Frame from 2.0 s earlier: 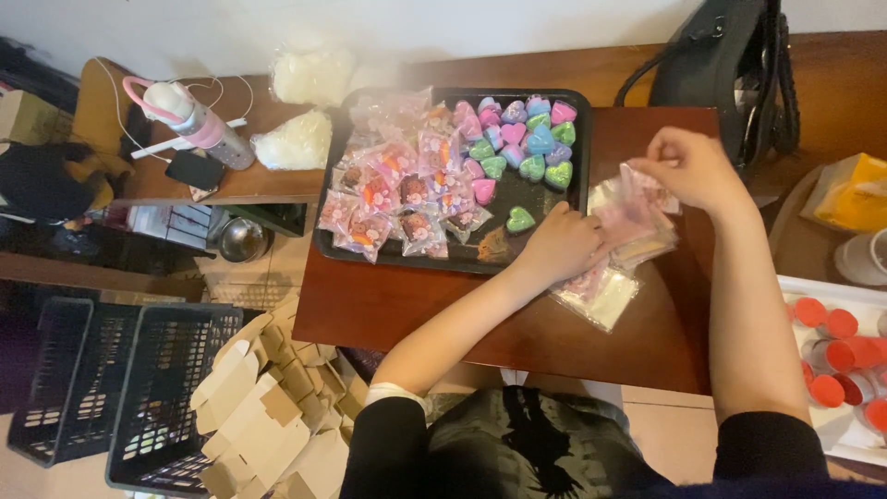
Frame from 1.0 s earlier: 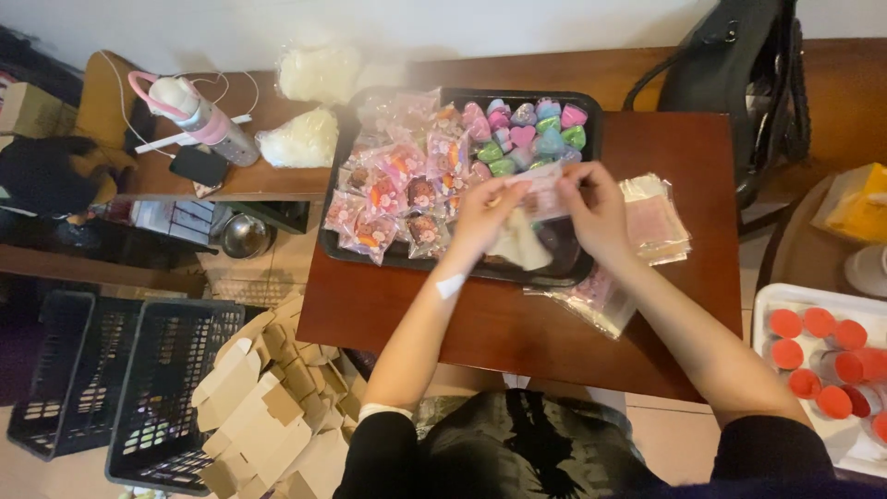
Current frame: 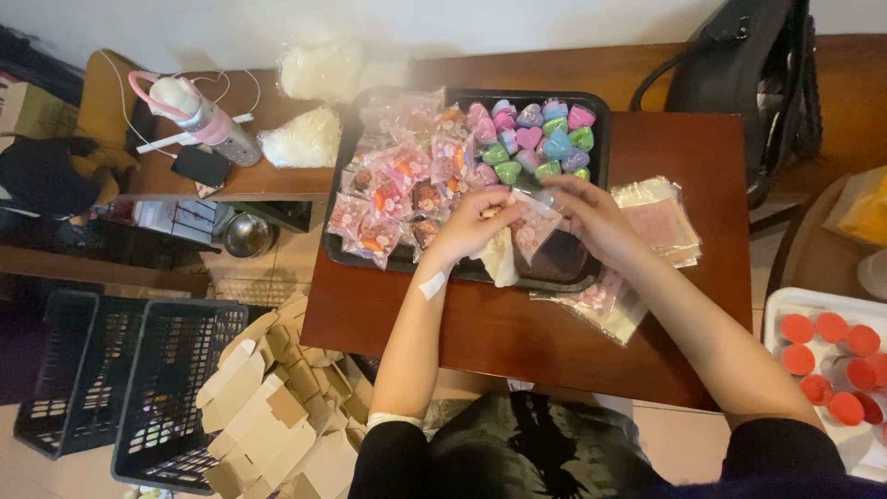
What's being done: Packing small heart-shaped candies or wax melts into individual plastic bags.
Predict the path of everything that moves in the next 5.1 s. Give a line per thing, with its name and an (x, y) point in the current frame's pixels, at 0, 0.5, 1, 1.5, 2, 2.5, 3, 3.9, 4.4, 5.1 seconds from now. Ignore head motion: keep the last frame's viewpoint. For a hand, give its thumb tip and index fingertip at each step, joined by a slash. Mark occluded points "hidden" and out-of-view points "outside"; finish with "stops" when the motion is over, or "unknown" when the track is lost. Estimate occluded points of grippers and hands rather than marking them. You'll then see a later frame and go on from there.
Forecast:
first pink printed plastic bag: (534, 226) (528, 230) (533, 237) (531, 230) (530, 232) (528, 232) (531, 229) (536, 211) (539, 200) (540, 202)
green and teal glitter heart: hidden (555, 203) (559, 214) (552, 213) (546, 216) (543, 211) (537, 218) (533, 207) (538, 193) (541, 203)
crumpled white tissue: (498, 254) (496, 258) (498, 258) (500, 258) (501, 257) (501, 256) (507, 256) (512, 249) (520, 241) (522, 243)
left hand: (523, 212)/(525, 210) (522, 217)/(521, 210) (531, 222)/(524, 217) (531, 219)/(524, 210) (528, 219)/(524, 204) (521, 212)/(525, 204) (529, 213)/(533, 203) (525, 205)/(524, 183) (525, 195)/(529, 178) (527, 199)/(531, 190)
right hand: (556, 196)/(542, 183) (569, 186)/(554, 189) (560, 194)/(556, 208) (563, 189)/(539, 206) (554, 206)/(547, 204) (562, 205)/(546, 194) (556, 217)/(545, 207) (557, 198)/(548, 197) stops

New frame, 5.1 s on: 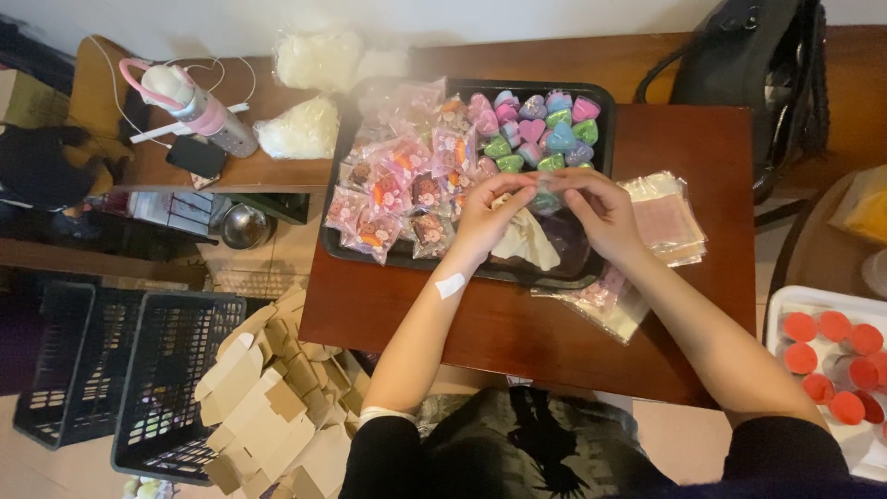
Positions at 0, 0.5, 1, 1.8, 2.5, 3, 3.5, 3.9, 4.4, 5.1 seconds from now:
first pink printed plastic bag: (546, 197) (549, 195) (544, 199) (544, 205) (544, 206) (513, 236) stops
green and teal glitter heart: (546, 198) (549, 196) (544, 201) (544, 205) (544, 204) (514, 237) stops
crumpled white tissue: (525, 238) (531, 237) (518, 239) (519, 257) (520, 255) (427, 202) (460, 264) (525, 211) (540, 235) (526, 199)
green and blue glitter heart: (582, 172) (582, 172) (582, 172) (582, 172) (582, 172) (577, 180) (561, 197) (554, 204) (551, 213) (546, 208)
left hand: (531, 194)/(534, 185) (533, 197)/(529, 190) (528, 196)/(523, 189) (533, 222)/(517, 224) (529, 225)/(526, 202) (419, 166)/(412, 157) (487, 227)/(480, 211) (527, 202)/(525, 183) (524, 206)/(551, 202) (538, 215)/(537, 181)
right hand: (566, 194)/(554, 190) (569, 183)/(566, 179) (565, 188)/(560, 187) (558, 211)/(567, 205) (555, 215)/(563, 211) (565, 204)/(574, 164) (553, 210)/(557, 178) (545, 219)/(553, 185) (538, 231)/(545, 202) (543, 230)/(544, 183)

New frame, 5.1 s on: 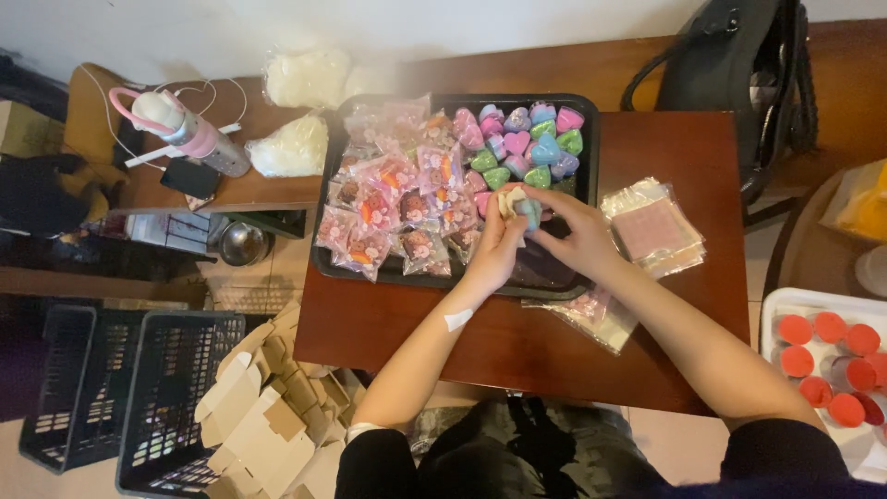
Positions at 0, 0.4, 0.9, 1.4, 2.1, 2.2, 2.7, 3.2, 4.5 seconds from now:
crumpled white tissue: (510, 204) (514, 214) (544, 203) (540, 205) (463, 176) (482, 171) (309, 197) (327, 202) (515, 210)
green and blue glitter heart: (528, 212) (537, 210) hidden hidden (527, 231) (530, 229) (533, 230) (533, 229) (549, 212)
left hand: (523, 218)/(520, 185) (532, 220)/(526, 189) (536, 220)/(544, 203) (536, 226)/(538, 201) (461, 169)/(458, 153) (484, 161)/(484, 146) (288, 190)/(298, 186) (317, 194)/(320, 195) (508, 202)/(513, 183)
right hand: (528, 234)/(526, 187) (532, 231)/(535, 188) (533, 227)/(542, 191) (536, 232)/(547, 177) (518, 255)/(518, 218) (518, 250)/(521, 212) (523, 249)/(528, 215) (522, 251)/(528, 215) (534, 228)/(543, 192)

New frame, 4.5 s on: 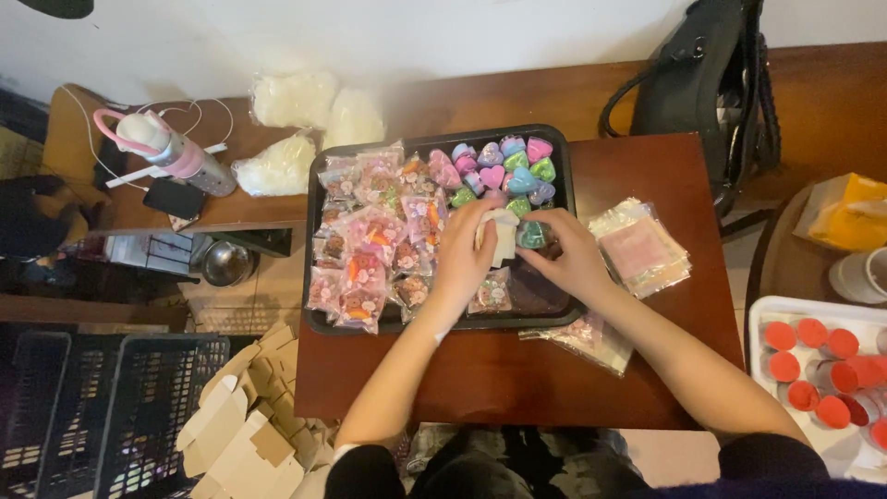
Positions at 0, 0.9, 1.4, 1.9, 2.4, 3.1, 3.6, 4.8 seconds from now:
crumpled white tissue: (499, 234) (503, 241) hidden hidden hidden (514, 270) (489, 272) (492, 288)
green and blue glitter heart: (532, 234) (538, 220) (538, 229) (538, 238) (538, 238) (545, 234) (549, 232) (539, 258)
second pink printed plastic bag: hidden hidden hidden (620, 220) (667, 180) (527, 229) (514, 246) (522, 284)
left hand: (492, 226)/(496, 207) (510, 235)/(510, 223) (539, 252)/(547, 237) (605, 281)/(620, 248) (614, 265)/(610, 247) (515, 241)/(523, 234) (507, 241)/(502, 234) (517, 268)/(518, 263)
right hand: (518, 251)/(526, 216) (532, 242)/(541, 203) (596, 241)/(607, 203) (626, 222)/(623, 221) (687, 166)/(676, 176) (556, 242)/(549, 222) (544, 254)/(551, 217) (546, 275)/(538, 248)

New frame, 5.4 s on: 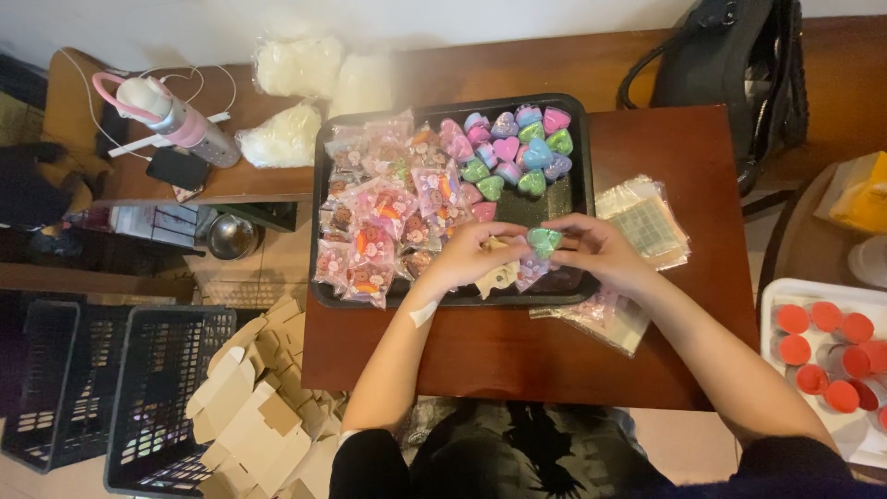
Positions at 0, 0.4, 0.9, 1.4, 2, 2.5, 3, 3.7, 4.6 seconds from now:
second pink printed plastic bag: (531, 266) (528, 266) (536, 258) (532, 244) (539, 239) (541, 244) (539, 230) (535, 240) (533, 230)
left hand: (523, 252)/(526, 236) (525, 252)/(526, 234) (529, 248)/(528, 227) (525, 235)/(527, 215) (529, 239)/(528, 215) (527, 243)/(531, 222) (523, 233)/(529, 222) (523, 246)/(514, 247) (518, 238)/(513, 228)
right hand: (555, 258)/(542, 229) (552, 260)/(537, 230) (558, 245)/(537, 230) (547, 262)/(538, 228) (569, 231)/(562, 225) (566, 237)/(564, 232) (565, 231)/(564, 220) (557, 246)/(561, 246) (551, 242)/(558, 231)

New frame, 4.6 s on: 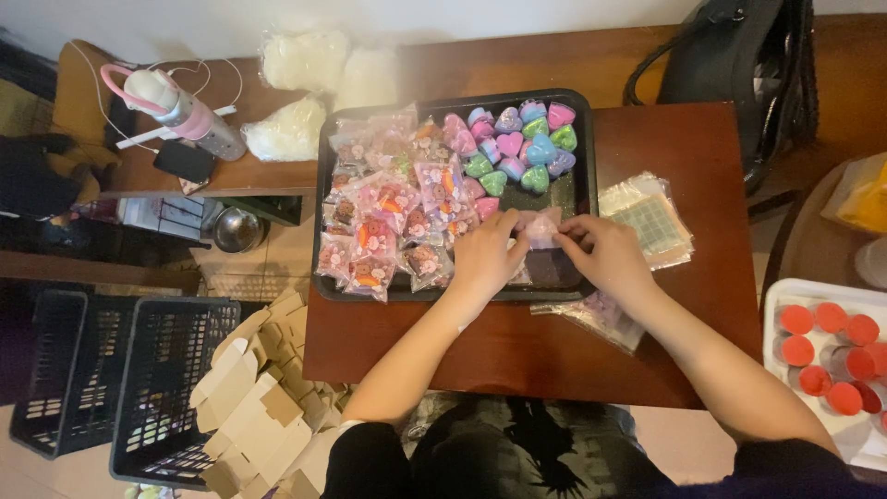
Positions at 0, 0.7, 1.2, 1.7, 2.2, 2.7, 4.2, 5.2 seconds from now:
crumpled white tissue: (518, 269) (429, 248) (365, 234) (377, 222) (384, 204) hidden hidden (517, 237)
left hand: (524, 235)/(519, 225) (524, 226)/(520, 221) (372, 194)/(370, 191) (380, 179)/(368, 164) (406, 180)/(383, 165) (466, 210)/(432, 166) (456, 219)/(438, 177) (505, 233)/(512, 204)
right hand: (558, 240)/(564, 229) (572, 222)/(571, 204) (491, 232)/(471, 180) (479, 219)/(472, 177) (488, 185)/(477, 129) (465, 184)/(439, 126) (495, 202)/(485, 168) (545, 240)/(556, 200)

